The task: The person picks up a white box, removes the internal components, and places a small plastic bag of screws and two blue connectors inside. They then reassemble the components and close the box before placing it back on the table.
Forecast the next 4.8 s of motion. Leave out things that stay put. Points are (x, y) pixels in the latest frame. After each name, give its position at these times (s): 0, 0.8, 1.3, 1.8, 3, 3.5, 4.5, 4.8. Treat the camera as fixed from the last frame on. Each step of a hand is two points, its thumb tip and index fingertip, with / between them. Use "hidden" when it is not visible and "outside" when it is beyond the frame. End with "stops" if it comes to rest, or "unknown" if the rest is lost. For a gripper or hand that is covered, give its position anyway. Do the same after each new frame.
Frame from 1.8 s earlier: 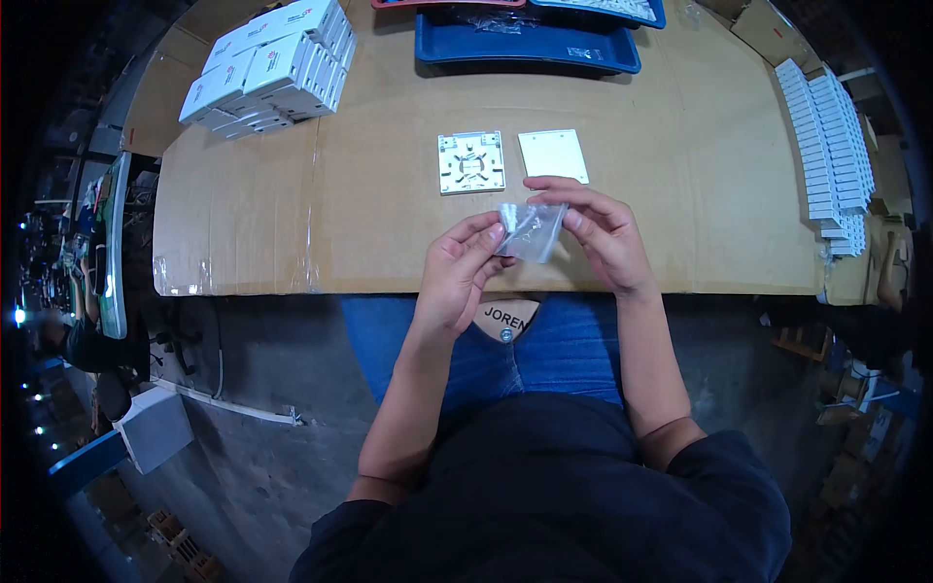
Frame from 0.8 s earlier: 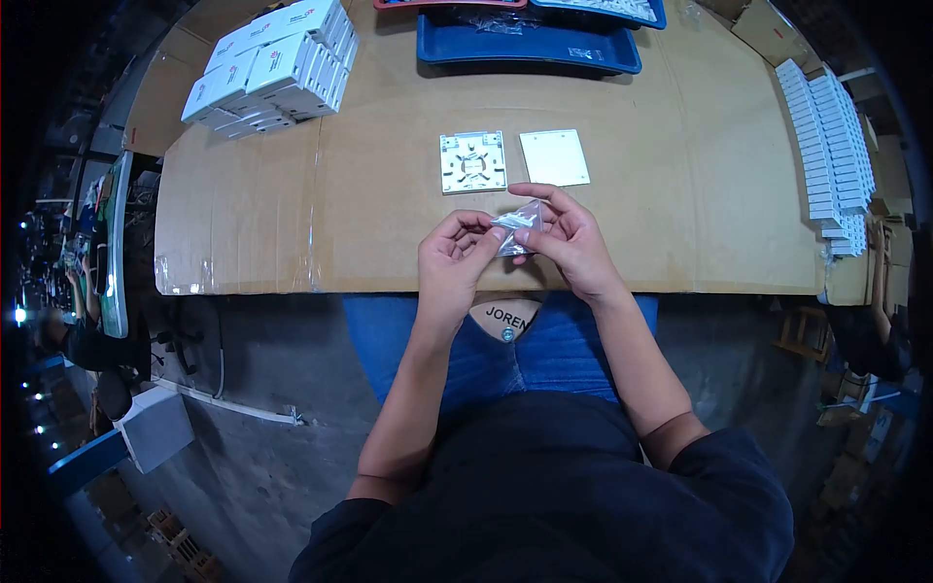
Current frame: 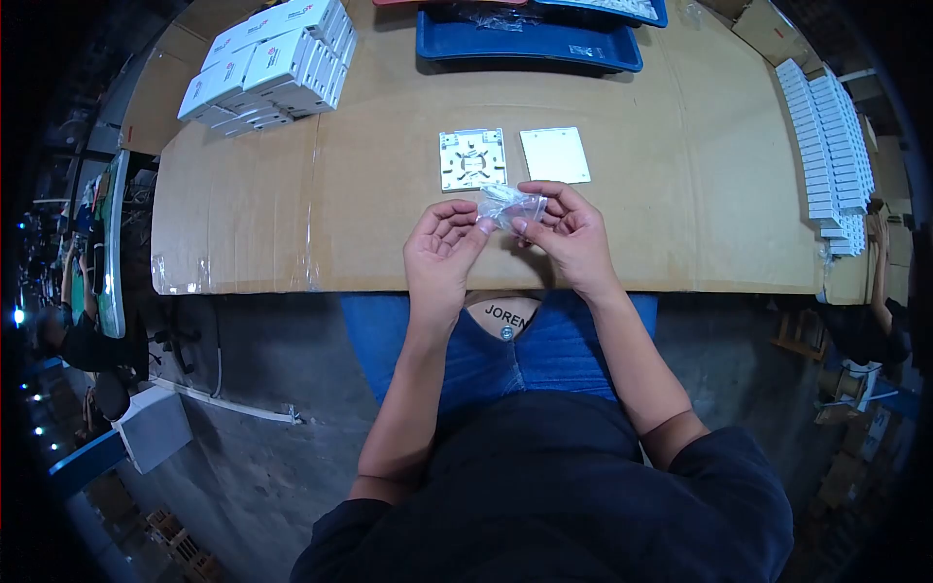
small clear plastic bag of screws: (510, 207) (461, 227) (450, 236) (453, 227) (451, 226) (441, 221) stops
left hand: (486, 222)/(471, 204) (431, 211)/(429, 200) (416, 215)/(421, 205) (420, 211)/(418, 194) (425, 214)/(410, 199) (408, 212)/(403, 197) stops
right hand: (517, 224)/(520, 188) (516, 241)/(501, 189) (530, 217)/(499, 190) (525, 232)/(499, 187) (531, 238)/(498, 191) (526, 251)/(504, 184) (534, 243)/(504, 186) (542, 236)/(506, 185)

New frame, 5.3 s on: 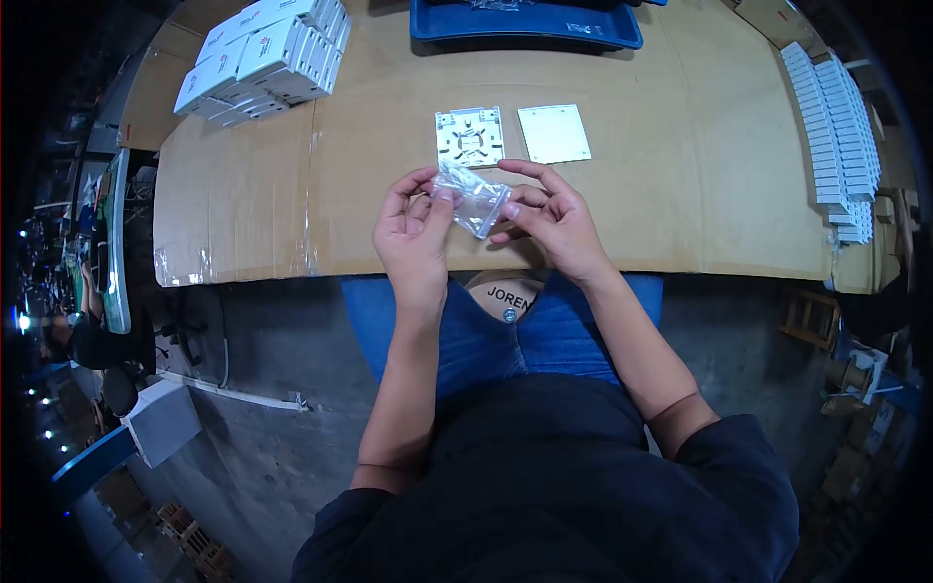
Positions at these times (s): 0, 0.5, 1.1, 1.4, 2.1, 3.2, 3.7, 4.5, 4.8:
small clear plastic bag of screws: (471, 200) (492, 202) (502, 206) (503, 200) (498, 195) (469, 131) (469, 143) stops
left hand: (440, 190)/(428, 170) (474, 200)/(468, 169) (492, 221)/(490, 193) (492, 218)/(492, 189) (481, 203)/(483, 192) (447, 145)/(447, 137) (436, 153)/(450, 144) (455, 183)/(450, 154) (455, 182)/(448, 158)
right hand: (506, 208)/(498, 167) (518, 204)/(511, 182) (522, 215)/(510, 187) (527, 209)/(516, 183) (522, 193)/(513, 189) (511, 140)/(504, 133) (508, 149)/(505, 146) (505, 153)/(493, 149) (505, 154)/(494, 148)

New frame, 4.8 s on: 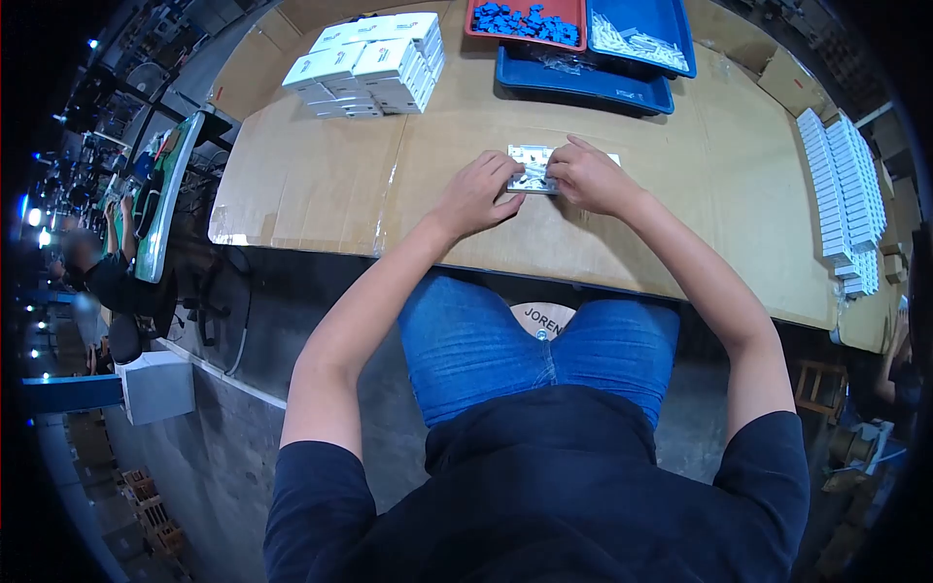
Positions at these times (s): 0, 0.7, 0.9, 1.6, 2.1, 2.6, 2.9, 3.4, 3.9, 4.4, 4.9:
small blue connector: hidden hidden hidden (507, 4) outside (640, 23) (631, 51) (560, 131) (520, 147) stops
left hand: (521, 196)/(518, 176) (528, 195)/(520, 151) (530, 195)/(518, 143) (528, 191)/(517, 143) (532, 193)/(522, 146) (536, 196)/(526, 148) (534, 196)/(526, 147) (533, 193)/(516, 138) stops
right hand: (562, 182)/(553, 176) (561, 144)/(554, 140) (556, 60)/(552, 57) (506, 11)/outside outside (665, 33)/(641, 14) (653, 53)/(624, 32) (560, 139)/(556, 123) (527, 156)/(525, 141) (525, 159)/(524, 144) (523, 161)/(521, 148)

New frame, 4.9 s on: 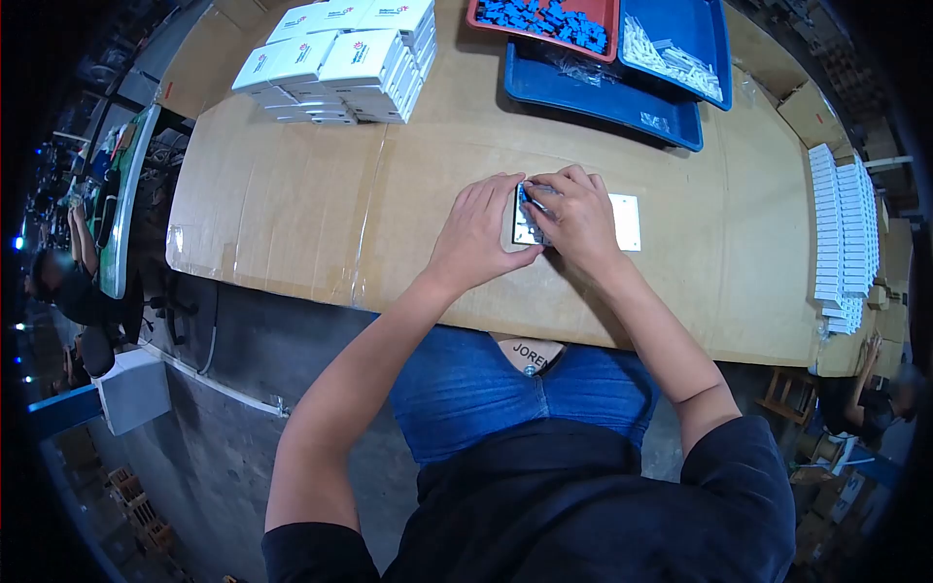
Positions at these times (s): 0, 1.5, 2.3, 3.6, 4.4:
small clear plastic bag of screws: (526, 222) (529, 207) (505, 245) (558, 304) (557, 298)
white square plastic box base: (535, 217) (530, 205) (510, 251) (562, 306) (560, 301)
white square box lid with logo: (620, 222) (628, 220) (637, 228) (588, 295) (582, 287)
small blue connector: (523, 194) (531, 187) (555, 268) (598, 334) (592, 330)
left hand: (534, 247)/(522, 178) (553, 248)/(521, 195) (490, 251)/(506, 213) (542, 278)/(592, 279) (541, 271)/(587, 277)
right hand: (533, 208)/(531, 191) (634, 235)/(632, 225) (622, 255)/(640, 212) (600, 314)/(575, 278) (584, 296)/(560, 280)

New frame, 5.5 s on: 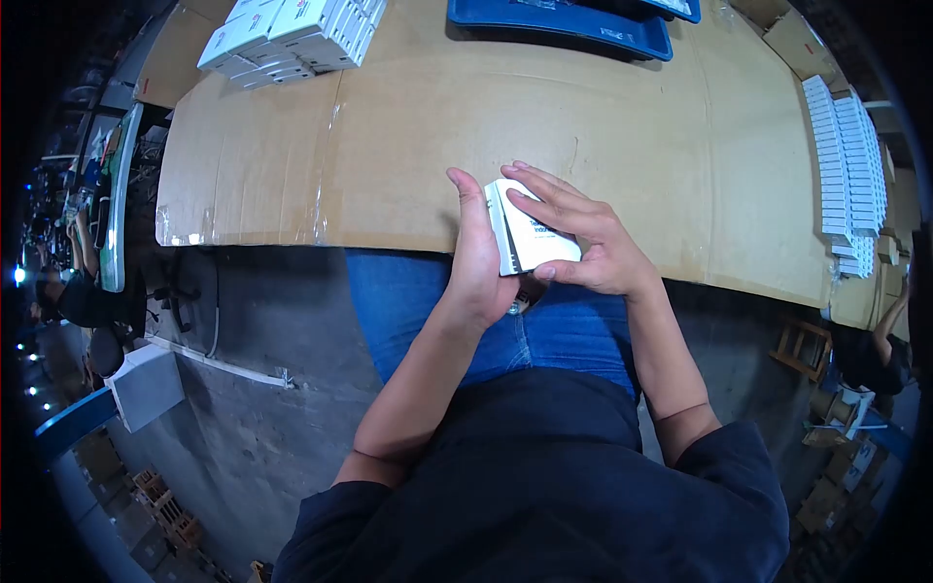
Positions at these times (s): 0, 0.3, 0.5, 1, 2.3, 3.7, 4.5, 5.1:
white square plastic box base: (522, 233) (528, 231) (538, 221) (562, 209) (546, 201) (526, 205) (530, 186) (527, 198)
white square box lid with logo: (536, 226) (541, 226) (545, 224) (565, 229) (548, 217) (532, 223) (531, 206) (525, 218)
left hand: (442, 175)/(538, 171) (455, 170)/(544, 169) (548, 189)/(566, 174) (560, 227)/(557, 185) (539, 228)/(538, 183) (531, 226)/(526, 200) (519, 211)/(508, 182) (518, 218)/(512, 192)
right hand: (536, 289)/(507, 198) (536, 292)/(511, 200) (566, 248)/(548, 157) (594, 215)/(582, 182) (552, 224)/(556, 186) (542, 228)/(544, 200) (556, 207)/(560, 166) (534, 220)/(536, 192)

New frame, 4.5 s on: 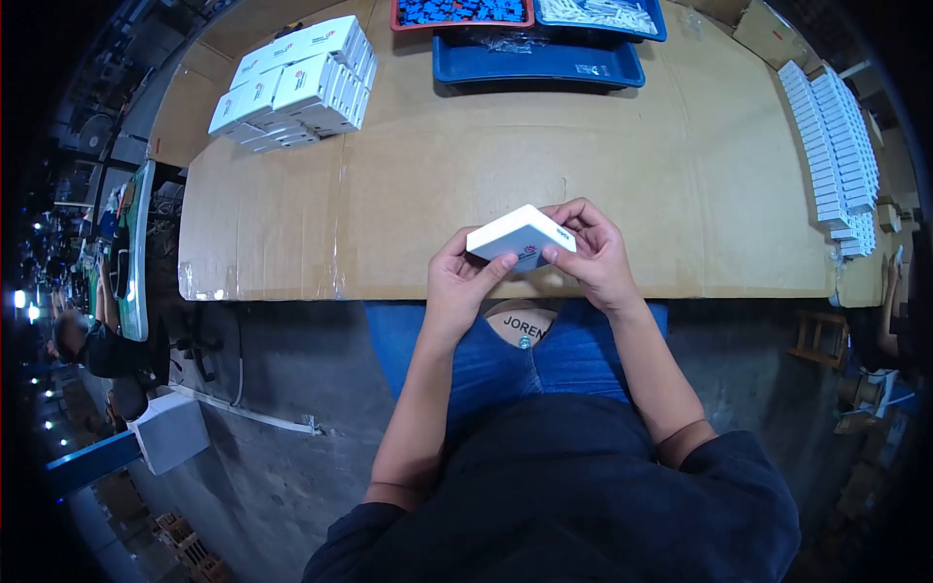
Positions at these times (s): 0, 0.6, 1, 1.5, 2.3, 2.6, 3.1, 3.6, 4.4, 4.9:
white square plastic box base: (520, 233) (520, 243) (524, 235) (514, 240) (521, 225) (517, 236) (504, 244) (505, 240) (510, 253) (521, 237)
white square box lid with logo: (523, 251) (520, 262) (524, 252) (518, 254) (517, 242) (521, 252) (506, 265) (511, 263) (517, 269) (525, 252)
left hand: (513, 257)/(501, 232) (514, 263)/(506, 239) (514, 263)/(506, 238) (511, 265)/(505, 241) (507, 246)/(480, 213) (507, 256)/(497, 231) (506, 257)/(496, 233) (500, 250)/(495, 235) (516, 262)/(514, 247) (515, 256)/(508, 228)
right hand: (544, 250)/(544, 212) (528, 263)/(528, 237) (539, 251)/(541, 215) (527, 259)/(524, 237) (531, 254)/(540, 229) (530, 252)/(532, 226) (522, 260)/(518, 237) (519, 251)/(521, 235) (527, 261)/(525, 244) (540, 247)/(538, 216)

